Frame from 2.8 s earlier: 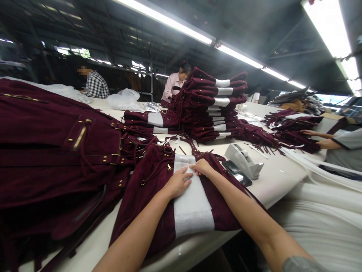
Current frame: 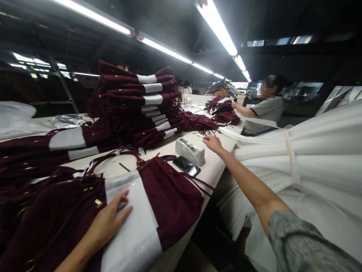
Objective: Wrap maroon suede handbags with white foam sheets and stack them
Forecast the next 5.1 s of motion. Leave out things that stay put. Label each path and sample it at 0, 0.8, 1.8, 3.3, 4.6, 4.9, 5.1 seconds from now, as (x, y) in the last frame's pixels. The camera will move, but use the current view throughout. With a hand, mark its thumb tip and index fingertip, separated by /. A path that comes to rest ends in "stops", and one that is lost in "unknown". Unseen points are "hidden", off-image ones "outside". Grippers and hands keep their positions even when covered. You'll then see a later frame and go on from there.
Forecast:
maroon suede handbag with white foam band: (124, 215) (123, 226) (131, 228) (127, 233) (133, 229) stops
left hand: (130, 206)/(127, 203) (129, 207)/(127, 204) (130, 209)/(130, 204) (126, 219)/(131, 206) stops
right hand: (202, 142)/(201, 142) (201, 143)/(203, 147) (190, 156)/(191, 156) (106, 192)/(113, 191) (111, 188)/(116, 187) (112, 190)/(118, 190) (113, 191)/(119, 192)

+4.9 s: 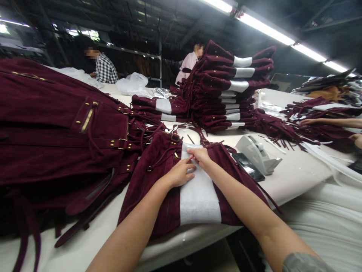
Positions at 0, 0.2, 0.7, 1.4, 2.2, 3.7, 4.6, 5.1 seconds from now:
maroon suede handbag with white foam band: (195, 186) (195, 185) (195, 185) (196, 185) (194, 186) (195, 185) (195, 184) (189, 176)

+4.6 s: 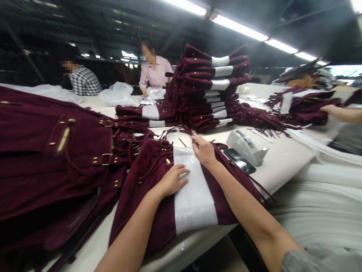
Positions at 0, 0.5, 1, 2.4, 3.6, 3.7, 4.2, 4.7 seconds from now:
maroon suede handbag with white foam band: (188, 189) (182, 181) (183, 179) (188, 189) (196, 193) (194, 193) (192, 191) (183, 176)
right hand: (194, 145)/(189, 139) (267, 138)/(266, 140) (256, 143)/(259, 145) (188, 152)/(190, 155) (181, 156)/(182, 157) (182, 157)/(182, 156) (182, 155)/(188, 144) (189, 147)/(189, 143)

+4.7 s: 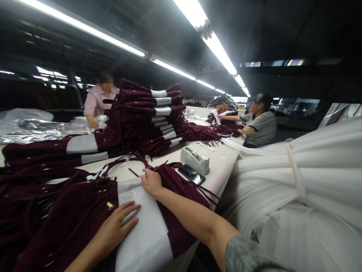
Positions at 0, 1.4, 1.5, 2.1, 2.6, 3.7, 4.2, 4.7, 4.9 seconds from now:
maroon suede handbag with white foam band: (136, 215) (143, 224) (141, 226) (142, 232) (138, 237) (156, 167) (118, 176) (131, 235) (143, 224)
left hand: (135, 216)/(139, 207) outside/(144, 251) outside/(168, 239) outside unknown
right hand: (140, 177)/(141, 172) (223, 205)/(218, 202) (216, 197)/(209, 199) (186, 192)/(190, 196) (196, 194)/(200, 198) (201, 177)/(191, 170) (179, 181)/(169, 173) (167, 179)/(169, 167) (167, 175)/(168, 165)

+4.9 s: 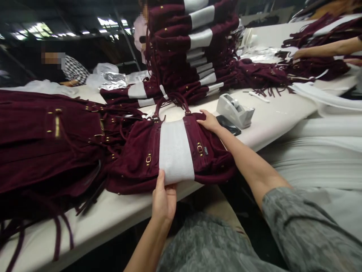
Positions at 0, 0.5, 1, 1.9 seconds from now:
left hand: (161, 171)/(163, 166) (136, 188)/(138, 175) (139, 174)/(146, 167) (150, 187)/(156, 174)
right hand: (198, 122)/(199, 112) (212, 171)/(203, 158) (217, 157)/(218, 162) (217, 163)/(211, 151)

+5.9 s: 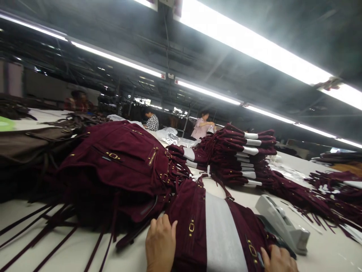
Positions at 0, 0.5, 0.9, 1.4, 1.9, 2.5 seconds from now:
maroon suede handbag with white foam band: (219, 230) (222, 240) (224, 244) (215, 239) (215, 241) (224, 247)
left hand: (170, 220)/(168, 221) (163, 219)/(166, 223) (165, 218)/(165, 228) (164, 219)/(163, 217) (178, 207)/(173, 212) (178, 208)/(171, 217)

